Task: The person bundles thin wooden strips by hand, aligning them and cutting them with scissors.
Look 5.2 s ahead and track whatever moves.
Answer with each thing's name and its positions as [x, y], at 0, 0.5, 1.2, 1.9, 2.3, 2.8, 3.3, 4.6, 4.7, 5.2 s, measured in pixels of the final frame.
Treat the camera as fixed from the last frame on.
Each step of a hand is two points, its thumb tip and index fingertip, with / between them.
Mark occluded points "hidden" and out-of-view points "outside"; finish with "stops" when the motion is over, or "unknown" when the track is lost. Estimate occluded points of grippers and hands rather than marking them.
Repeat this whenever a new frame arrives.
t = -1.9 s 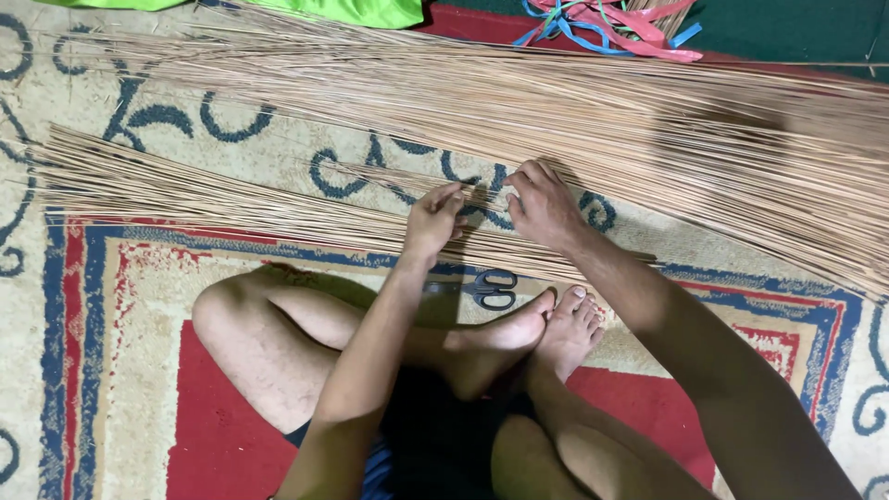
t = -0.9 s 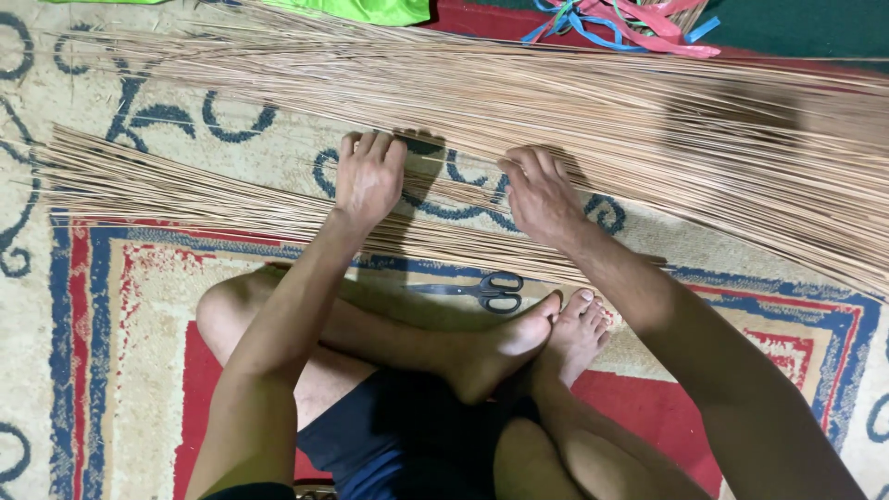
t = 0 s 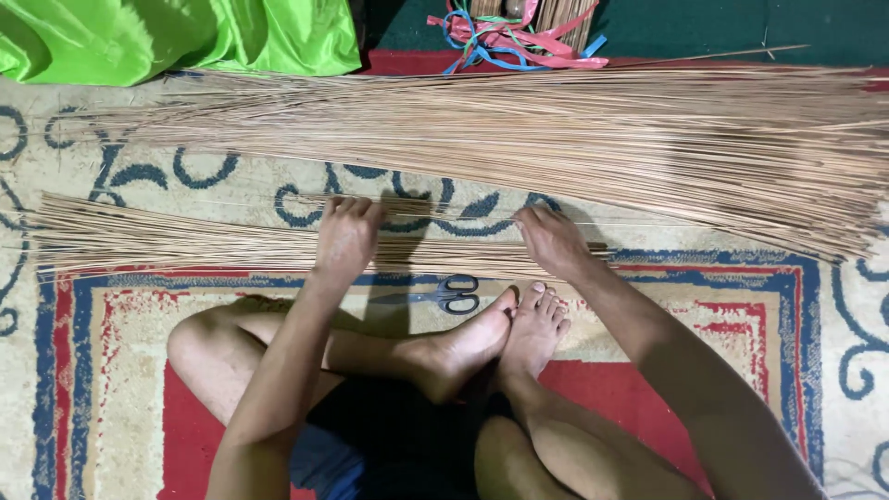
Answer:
long thin wooden strip: [396, 217] [380, 226] [324, 237] [322, 228] [328, 236] [325, 234] [335, 236] [334, 233] stops
left hand: [380, 217]/[379, 219] [447, 236]/[449, 236] [460, 245]/[462, 246] [458, 229]/[463, 231] [467, 244]/[474, 244] [465, 238]/[465, 240] [463, 228]/[467, 227] [448, 221]/[456, 221] [446, 222]/[454, 224] [449, 219]/[448, 226]
right hand: [522, 226]/[519, 222] [501, 236]/[501, 235] [509, 245]/[507, 243] [610, 236]/[604, 227] [615, 253]/[606, 244] [625, 246]/[619, 235] [629, 208]/[646, 188] [622, 197]/[640, 184] [623, 197]/[644, 183] [617, 199]/[655, 180]

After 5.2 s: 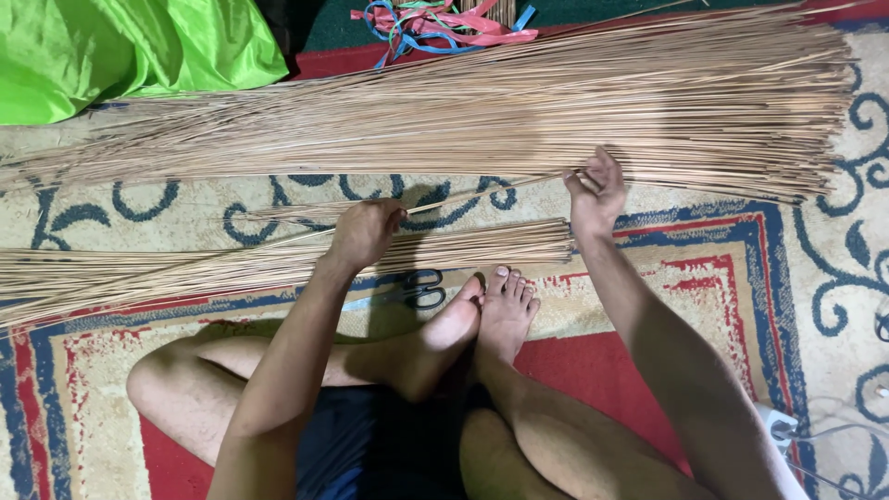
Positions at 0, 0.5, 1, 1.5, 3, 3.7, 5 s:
black-handled scissors: [407, 292] [407, 292] [407, 292] [407, 292] [407, 292] [407, 292] [410, 312]
long thin wooden strip: [281, 242] [295, 248] [362, 239] [420, 227] [542, 255] [559, 245] [555, 269]
left hand: [398, 217]/[399, 224] [441, 231]/[444, 235] [430, 237]/[438, 240] [391, 245]/[397, 247] [409, 263]/[417, 260] [376, 247]/[369, 230] [349, 225]/[356, 211]
right hand: [564, 173]/[599, 148] [481, 235]/[474, 232] [473, 237]/[471, 237] [515, 234]/[508, 233] [469, 256]/[468, 262] [446, 232]/[446, 242] [428, 324]/[436, 304]

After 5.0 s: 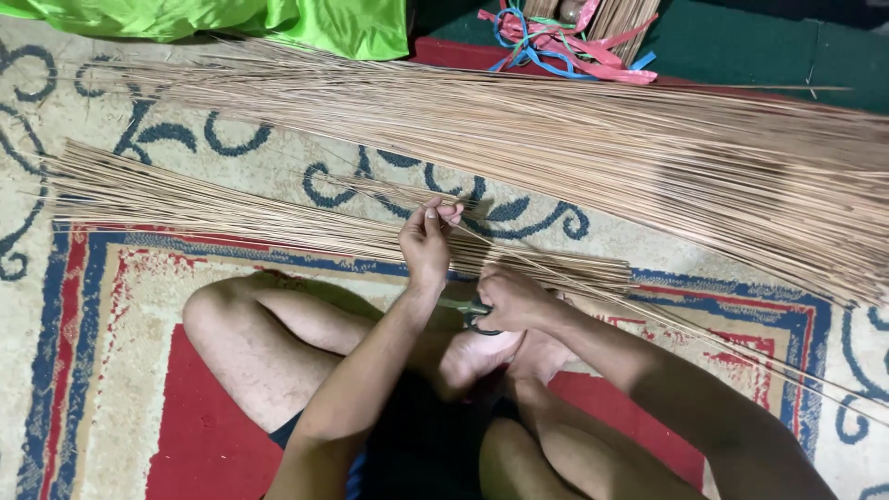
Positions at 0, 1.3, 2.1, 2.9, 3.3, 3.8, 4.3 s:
black-handled scissors: [469, 310] [506, 255] [500, 254] [494, 251] [494, 239] [473, 294] [472, 297]
long thin wooden strip: [625, 306] [635, 323] [631, 322] [638, 329] [644, 338] [612, 355] [580, 314]
left hand: [430, 210]/[440, 198] [451, 238]/[463, 224] [452, 240]/[465, 246] [454, 245]/[470, 249] [456, 250]/[469, 244] [406, 265]/[418, 254] [348, 232]/[355, 221]
right hand: [481, 325]/[493, 308] [529, 286]/[549, 265] [524, 289]/[551, 272] [524, 267]/[530, 254] [517, 257]/[534, 253] [483, 303]/[488, 286] [503, 288]/[496, 297]

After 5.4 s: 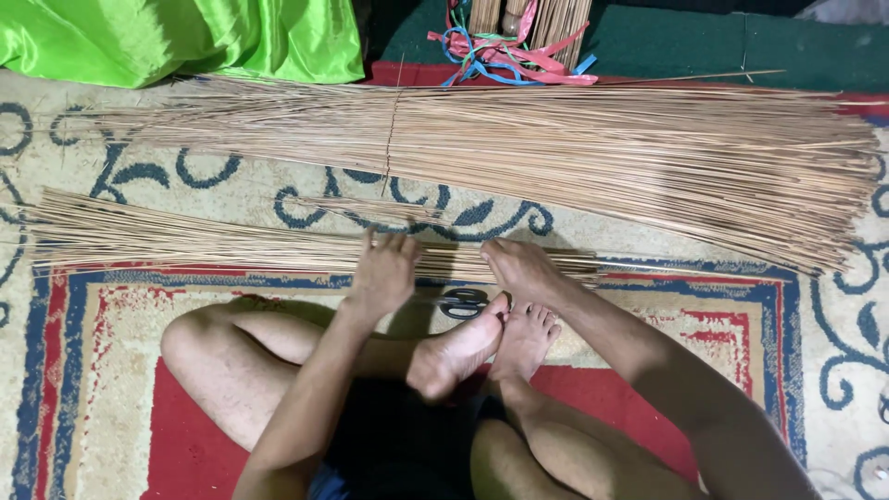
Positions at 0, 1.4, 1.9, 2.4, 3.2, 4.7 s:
left hand: [417, 256]/[416, 255] [373, 260]/[382, 258] [397, 229]/[392, 221] [373, 189]/[370, 186] [343, 183]/[348, 180] [395, 169]/[394, 172]
right hand: [492, 264]/[490, 262] [523, 268]/[521, 262] [545, 268]/[541, 248] [507, 235]/[503, 220] [430, 155]/[430, 147] [470, 166]/[472, 165]

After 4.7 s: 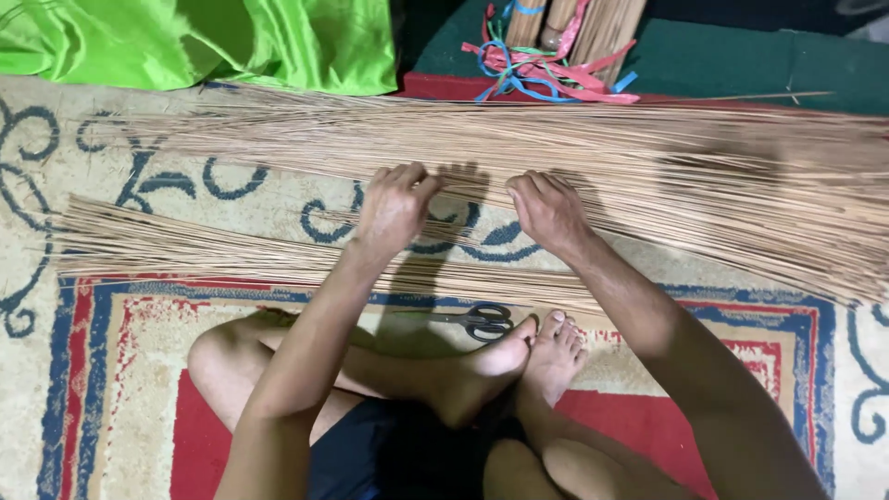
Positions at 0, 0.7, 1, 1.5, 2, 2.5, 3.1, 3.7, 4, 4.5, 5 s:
long thin wooden strip: [475, 193] [496, 235] [433, 235] [374, 241] [361, 255] [362, 250] [360, 258] [363, 255] [362, 263] [364, 269] [364, 273]
left hand: [433, 191]/[432, 194] [479, 237]/[482, 239] [423, 242]/[418, 242] [447, 254]/[454, 256] [480, 273]/[481, 269] [497, 267]/[499, 271] [502, 277]/[510, 277] [496, 265]/[498, 262] [493, 258]/[501, 254] stops
right hand: [512, 191]/[513, 190] [526, 241]/[528, 243] [571, 250]/[570, 248] [545, 261]/[544, 258] [558, 275]/[553, 272] [627, 281]/[621, 273] [630, 293]/[623, 286] [645, 277]/[636, 271] [645, 250]/[640, 239] [633, 235]/[650, 218] [636, 235]/[649, 224]

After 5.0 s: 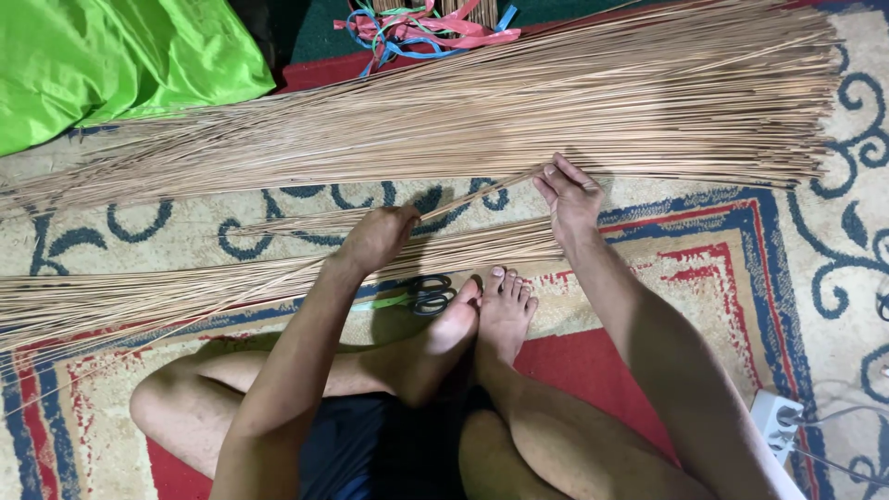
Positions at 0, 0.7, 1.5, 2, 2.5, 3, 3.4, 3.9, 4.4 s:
long thin wooden strip: [278, 276] [295, 270] [268, 266] [276, 275] [290, 263] [315, 250] [346, 243] [403, 240] [439, 231]
left hand: [412, 227]/[415, 227] [437, 236]/[437, 238] [387, 221]/[386, 236] [398, 223]/[401, 233] [429, 234]/[425, 239] [382, 251]/[395, 246] [415, 240]/[426, 236] [415, 248]/[428, 249] [378, 254]/[388, 248]
right hand: [546, 169]/[557, 155] [469, 237]/[464, 232] [533, 165]/[540, 148] [531, 166]/[547, 146] [457, 234]/[453, 231] [502, 231]/[503, 233] [465, 236]/[461, 235] [471, 243]/[468, 240] [502, 234]/[502, 237]

